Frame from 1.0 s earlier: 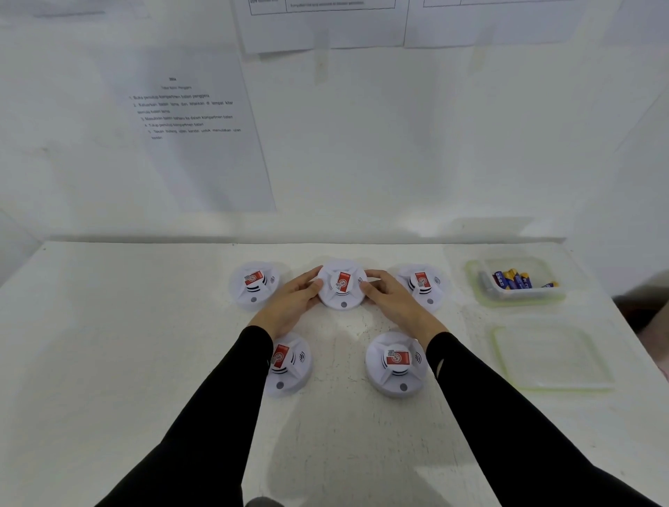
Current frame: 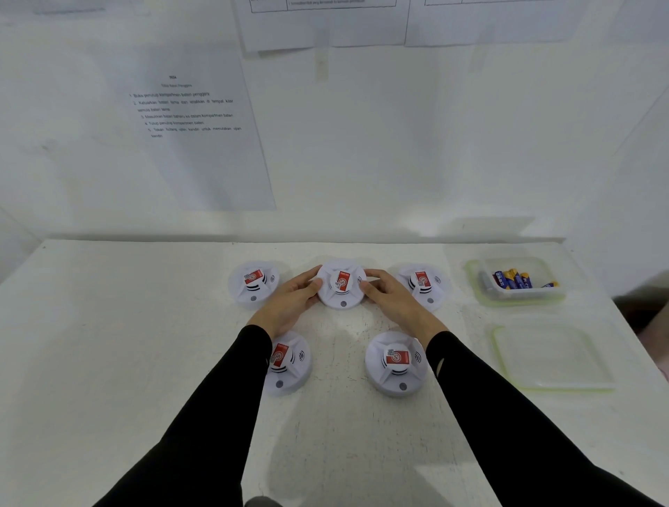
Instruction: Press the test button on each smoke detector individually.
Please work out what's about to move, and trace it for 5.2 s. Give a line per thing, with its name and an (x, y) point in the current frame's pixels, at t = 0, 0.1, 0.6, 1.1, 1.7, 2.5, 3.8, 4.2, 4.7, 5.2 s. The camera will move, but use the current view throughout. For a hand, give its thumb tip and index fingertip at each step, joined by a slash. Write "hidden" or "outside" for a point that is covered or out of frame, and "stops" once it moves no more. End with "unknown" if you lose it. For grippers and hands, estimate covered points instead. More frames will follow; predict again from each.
left hand: (321, 281)/(325, 270) (320, 282)/(326, 270) (320, 284)/(324, 273) (314, 281)/(313, 272) (396, 277)/(394, 261) (408, 280)/(403, 262) stops
right hand: (359, 283)/(358, 275) (360, 282)/(358, 275) (360, 281)/(358, 273) (353, 282)/(346, 285) (458, 292)/(449, 275) (430, 295)/(448, 276) (431, 294)/(445, 266) (449, 287)/(445, 267) stops

